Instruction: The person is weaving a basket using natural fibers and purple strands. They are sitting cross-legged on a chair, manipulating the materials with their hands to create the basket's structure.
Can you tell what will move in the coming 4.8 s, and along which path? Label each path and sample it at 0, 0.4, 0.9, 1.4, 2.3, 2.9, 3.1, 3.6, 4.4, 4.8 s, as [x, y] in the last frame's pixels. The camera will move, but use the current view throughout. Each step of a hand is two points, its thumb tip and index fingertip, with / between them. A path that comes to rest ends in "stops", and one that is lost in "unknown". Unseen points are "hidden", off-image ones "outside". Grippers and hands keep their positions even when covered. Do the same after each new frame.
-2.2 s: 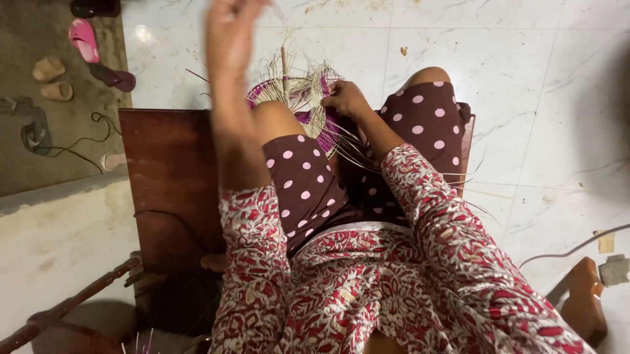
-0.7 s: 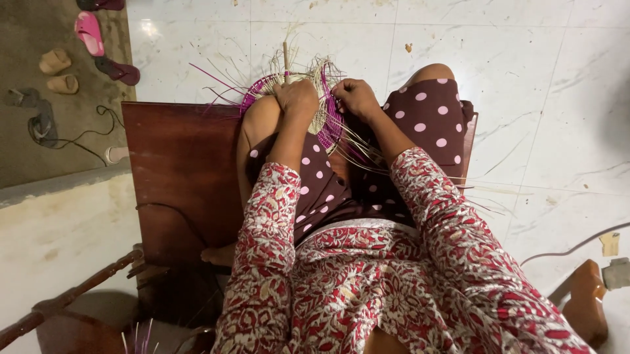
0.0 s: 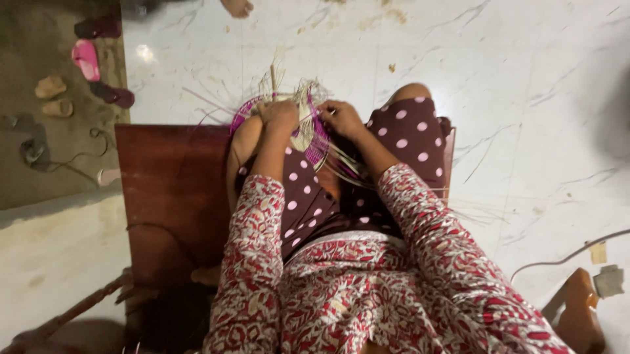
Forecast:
right hand: [321, 114]/[317, 110] [327, 117]/[327, 106] [334, 118]/[333, 113] [331, 117]/[332, 114] [332, 116]/[331, 115] [331, 117]/[332, 115] [332, 117]/[332, 116] [332, 117]/[331, 117] [332, 118]/[330, 116] [330, 118]/[327, 111]

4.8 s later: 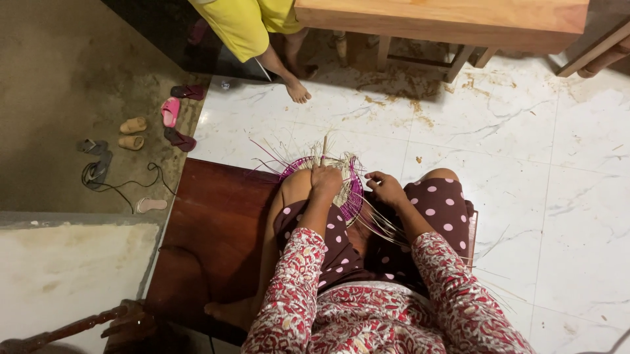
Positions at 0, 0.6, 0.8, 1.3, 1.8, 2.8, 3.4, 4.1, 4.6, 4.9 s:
left hand: [334, 176]/[334, 180] [334, 177]/[335, 181] [334, 177]/[334, 181] [334, 177]/[335, 181] [339, 175]/[336, 177] [271, 189]/[274, 195] [284, 200]/[284, 202] [277, 197]/[279, 190] [275, 189]/[273, 197] [281, 177]/[277, 181]

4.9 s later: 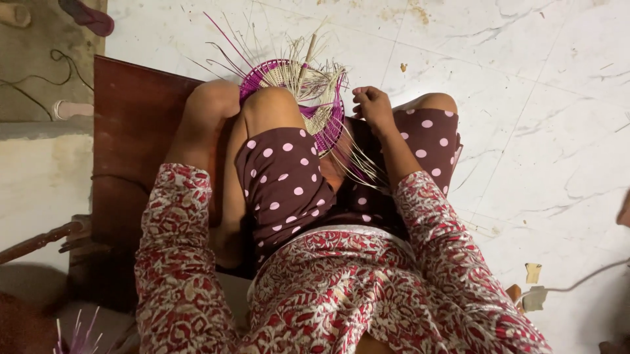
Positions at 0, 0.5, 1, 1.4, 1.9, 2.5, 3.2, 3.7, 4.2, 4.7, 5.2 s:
purple and cream woven basket: [300, 96] [301, 96] [296, 91] [294, 91] [291, 91] [292, 91] [293, 90] [293, 89] [288, 88] stops
bunch of loose fiber strands: [359, 161] [338, 102] [352, 148] [350, 151] [339, 155] [355, 161] [353, 153] [348, 149] [333, 129] [336, 129] [337, 136]
left hand: [240, 98]/[235, 102] [275, 71]/[278, 81] [314, 105]/[317, 105] [315, 104]/[318, 104] [317, 97]/[319, 100] [310, 98]/[322, 102] [319, 100]/[329, 99] [319, 93]/[322, 94] [323, 94]/[322, 101] [318, 97]/[315, 100] [312, 99]/[319, 99]
right hand: [356, 93]/[354, 93] [354, 41]/[351, 49] [332, 102]/[336, 94] [335, 103]/[335, 94] [323, 95]/[322, 92] [310, 111]/[328, 102] [323, 94]/[327, 100] [324, 80]/[328, 87] [334, 76]/[338, 92] [344, 65]/[333, 73] [320, 87]/[329, 102]

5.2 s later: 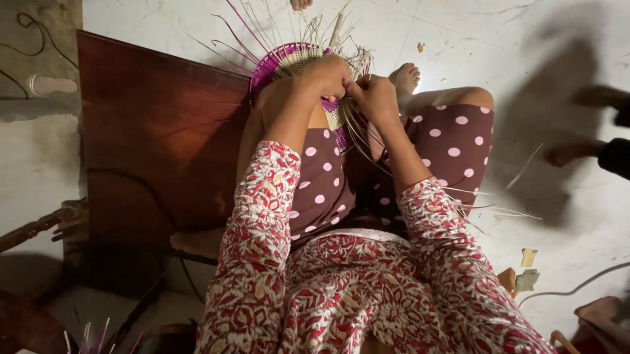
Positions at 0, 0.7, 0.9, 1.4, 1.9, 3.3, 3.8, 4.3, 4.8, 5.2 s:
bunch of loose fiber strands: [369, 143] [383, 161] [382, 165] [371, 152] [374, 159] [382, 157] [387, 164] [383, 163] [387, 167] [389, 165]
left hand: [336, 95]/[344, 95] [341, 94]/[346, 98] [345, 99]/[345, 100] [337, 98]/[338, 88] [352, 97]/[337, 101] [341, 101]/[342, 100] [348, 100]/[341, 98] [339, 98]/[342, 92] [338, 91]/[339, 93] [347, 100]/[344, 96]
right hand: [346, 81]/[355, 98] [334, 105]/[340, 112] [347, 106]/[355, 121] [355, 76]/[350, 80] [344, 103]/[346, 111] [353, 90]/[364, 99] [350, 106]/[358, 119] [356, 82]/[362, 95] [339, 108]/[344, 117] [356, 105]/[366, 122]

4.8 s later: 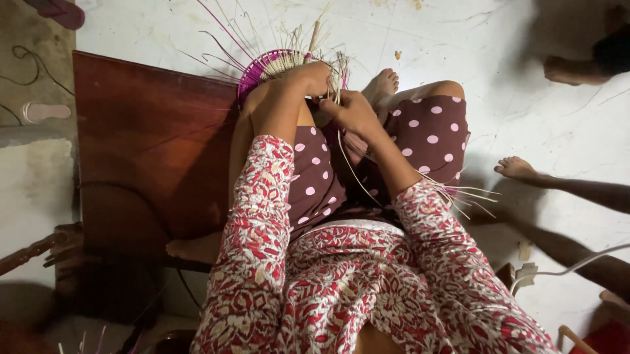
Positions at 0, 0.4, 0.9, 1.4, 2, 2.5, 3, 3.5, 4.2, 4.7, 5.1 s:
bunch of loose fiber strands: [372, 155] [375, 156] [377, 155] [378, 160] [384, 159] [388, 160] [391, 160] [388, 160] stops
left hand: [321, 90]/[322, 90] [330, 96]/[327, 93] [326, 97]/[329, 90] [332, 96]/[328, 102] [329, 95]/[322, 100] [330, 98]/[321, 101] [335, 95]/[328, 99] [333, 99]/[330, 101] [325, 93]/[323, 102] [335, 95]/[328, 97] [334, 93]/[331, 96]
right hand: [322, 102]/[327, 111] [339, 102]/[350, 117] [333, 88]/[341, 94] [332, 107]/[337, 105] [334, 110]/[339, 105] [333, 112]/[338, 107] [339, 104]/[344, 103] [332, 112]/[337, 110] [338, 107]/[344, 115] [351, 100]/[350, 102] [347, 100]/[349, 106]

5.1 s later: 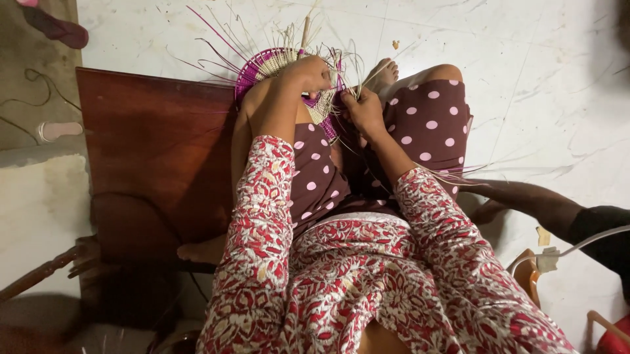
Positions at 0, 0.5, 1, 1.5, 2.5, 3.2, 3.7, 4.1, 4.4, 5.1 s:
bunch of loose fiber strands: [386, 149] [386, 151] [386, 150] [377, 152] [392, 147] [391, 145] [381, 145] [381, 145] [374, 155] [380, 148]
left hand: [329, 87]/[327, 91] [325, 83]/[326, 87] [326, 93]/[325, 92] [324, 92]/[322, 93] [316, 87]/[321, 89] [316, 89]/[317, 87] [324, 97]/[322, 90] [326, 92]/[322, 93] [321, 88]/[324, 94] [321, 86]/[325, 82]
right hand: [343, 94]/[345, 99] [342, 94]/[343, 100] [343, 91]/[349, 100] [332, 78]/[342, 89] [324, 98]/[337, 99] [325, 94]/[337, 106] [333, 79]/[333, 88] [333, 80]/[340, 81] [324, 97]/[333, 111] [330, 73]/[331, 77]

